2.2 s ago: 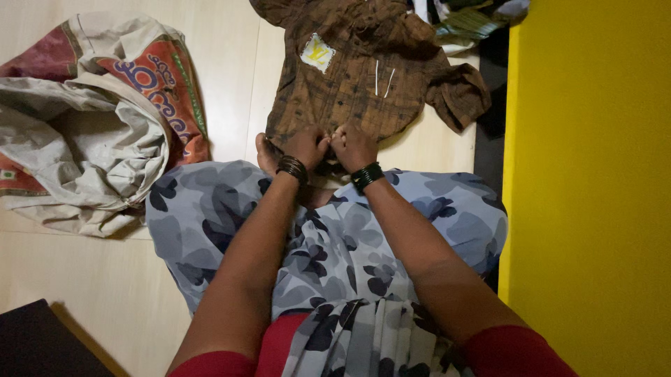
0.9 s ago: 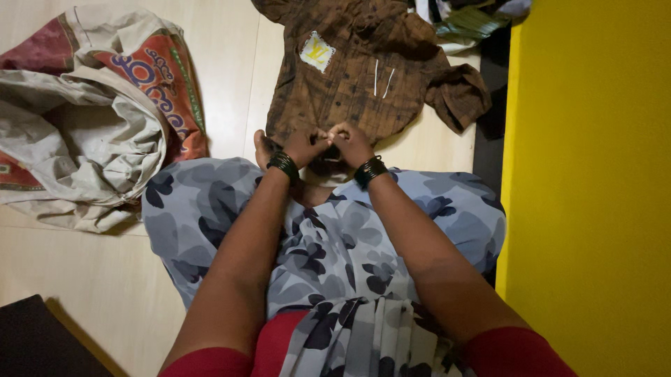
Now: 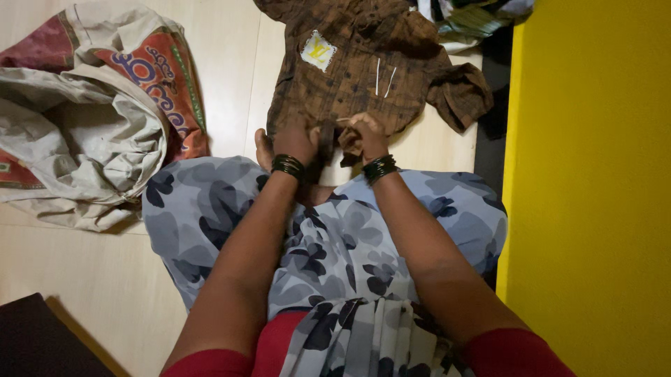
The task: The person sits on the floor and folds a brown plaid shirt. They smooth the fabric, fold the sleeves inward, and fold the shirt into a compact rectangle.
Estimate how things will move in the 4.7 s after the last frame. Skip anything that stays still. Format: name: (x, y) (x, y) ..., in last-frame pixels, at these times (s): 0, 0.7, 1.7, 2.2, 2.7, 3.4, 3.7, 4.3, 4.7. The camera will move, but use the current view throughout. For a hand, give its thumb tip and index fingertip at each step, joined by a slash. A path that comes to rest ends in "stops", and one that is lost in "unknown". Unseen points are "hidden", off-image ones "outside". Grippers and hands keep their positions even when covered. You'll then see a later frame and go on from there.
brown plaid shirt: (354, 73) (355, 77) (354, 79) (353, 87) (350, 90) (349, 89) (347, 90) stops
left hand: (316, 133)/(305, 121) (328, 144)/(311, 113) (327, 137)/(331, 125) (331, 137)/(327, 133) (330, 137)/(327, 134) (323, 128)/(317, 115) (327, 139)/(314, 125) (324, 135)/(319, 122) (329, 141)/(323, 121)
right hand: (354, 123)/(352, 124) (349, 127)/(346, 128) (335, 136)/(337, 135) (336, 131)/(340, 128) (336, 134)/(340, 133) (342, 128)/(343, 130) (336, 138)/(338, 138) (347, 125)/(347, 123) (331, 134)/(337, 127)

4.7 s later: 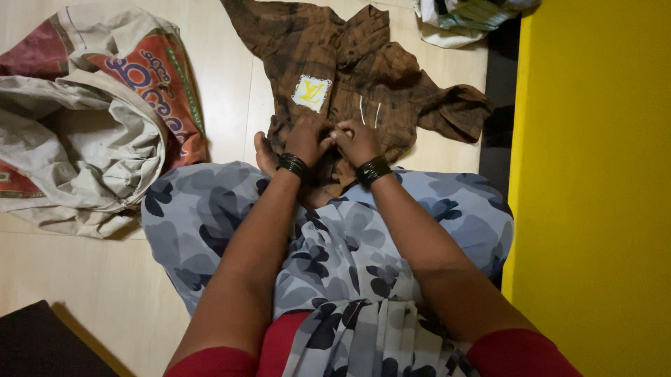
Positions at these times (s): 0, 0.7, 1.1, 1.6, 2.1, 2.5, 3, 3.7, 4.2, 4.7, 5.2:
left hand: (332, 140)/(325, 120) (331, 136)/(325, 126) (332, 135)/(329, 131) (331, 135)/(326, 129) (332, 138)/(325, 132) (323, 130)/(321, 127) (325, 133)/(323, 131) (323, 135)/(319, 103) (333, 132)/(331, 127) stops
right hand: (334, 134)/(339, 126) (342, 125)/(346, 125) (338, 128)/(344, 129) (333, 134)/(336, 130) (336, 130)/(338, 132) (332, 135)/(334, 127) (337, 138)/(337, 128) (340, 142)/(341, 140) (332, 133)/(343, 135) (341, 134)/(346, 127) (349, 119)/(355, 122)

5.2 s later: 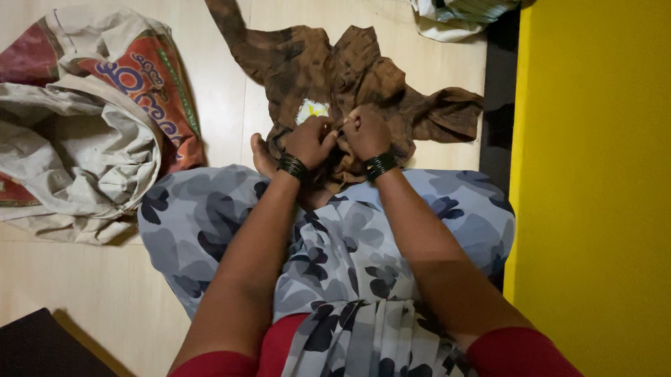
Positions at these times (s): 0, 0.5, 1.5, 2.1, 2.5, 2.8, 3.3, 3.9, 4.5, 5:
left hand: (333, 135)/(329, 121) (326, 132)/(322, 128) (322, 133)/(320, 134) (322, 129)/(321, 135) (324, 129)/(318, 134) (323, 126)/(317, 132) (332, 136)/(325, 133) (329, 136)/(325, 126) (330, 130)/(325, 107) (323, 128)/(320, 121)
right hand: (345, 118)/(351, 120) (335, 128)/(335, 128) (326, 139)/(327, 130) (329, 133)/(331, 130) (329, 137)/(330, 131) (334, 135)/(336, 130) (395, 99)/(399, 90) (335, 131)/(348, 120) (343, 126)/(342, 115) (325, 134)/(331, 136)

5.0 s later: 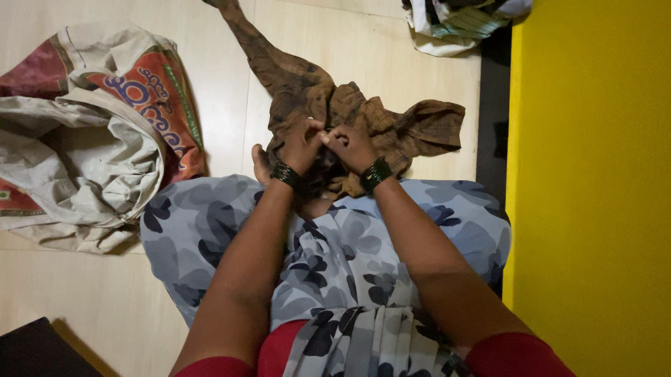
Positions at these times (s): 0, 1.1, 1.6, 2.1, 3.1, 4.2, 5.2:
left hand: (323, 134)/(319, 127) (329, 137)/(320, 137) (326, 139)/(318, 138) (319, 138)/(316, 142) (294, 130)/(287, 118) (317, 144)/(313, 121) (325, 139)/(320, 130)
right hand: (324, 139)/(330, 142) (335, 134)/(339, 132) (333, 139)/(334, 139) (328, 138)/(329, 136) (365, 120)/(364, 114) (318, 148)/(329, 140) (331, 140)/(329, 134)

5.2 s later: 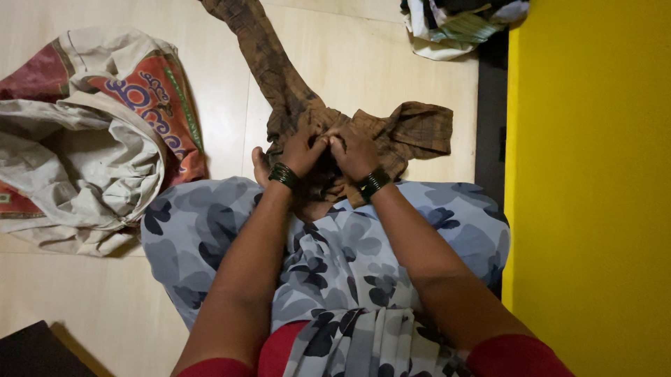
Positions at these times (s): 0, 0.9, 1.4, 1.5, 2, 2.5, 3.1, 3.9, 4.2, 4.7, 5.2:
left hand: (326, 139)/(320, 130) (325, 139)/(322, 131) (327, 138)/(309, 117) (329, 138)/(318, 132) (325, 140)/(319, 133) (324, 141)/(319, 136) (327, 137)/(310, 117) (321, 141)/(320, 135) stops

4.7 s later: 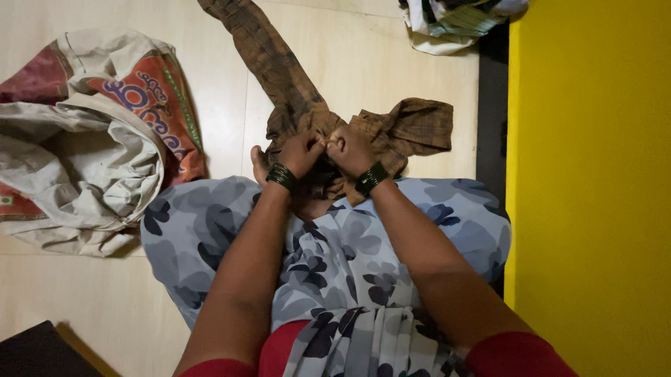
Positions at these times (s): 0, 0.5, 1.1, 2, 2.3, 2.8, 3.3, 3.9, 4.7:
brown plaid shirt: (326, 126) (323, 124) (324, 124) (325, 125) (325, 124) (325, 126) (325, 126) (324, 127) (343, 133)
left hand: (323, 144)/(318, 141) (318, 143)/(319, 137) (317, 139)/(316, 143) (317, 138)/(319, 143) (322, 139)/(319, 135) (318, 142)/(319, 142) (322, 147)/(321, 143) (318, 152)/(319, 146) (252, 123)/(242, 111)
right hand: (329, 145)/(334, 143) (324, 147)/(327, 139) (323, 140)/(322, 137) (327, 140)/(323, 135) (331, 135)/(328, 132) (330, 140)/(327, 139) (330, 140)/(328, 139) (340, 139)/(336, 134) (441, 102)/(446, 96)

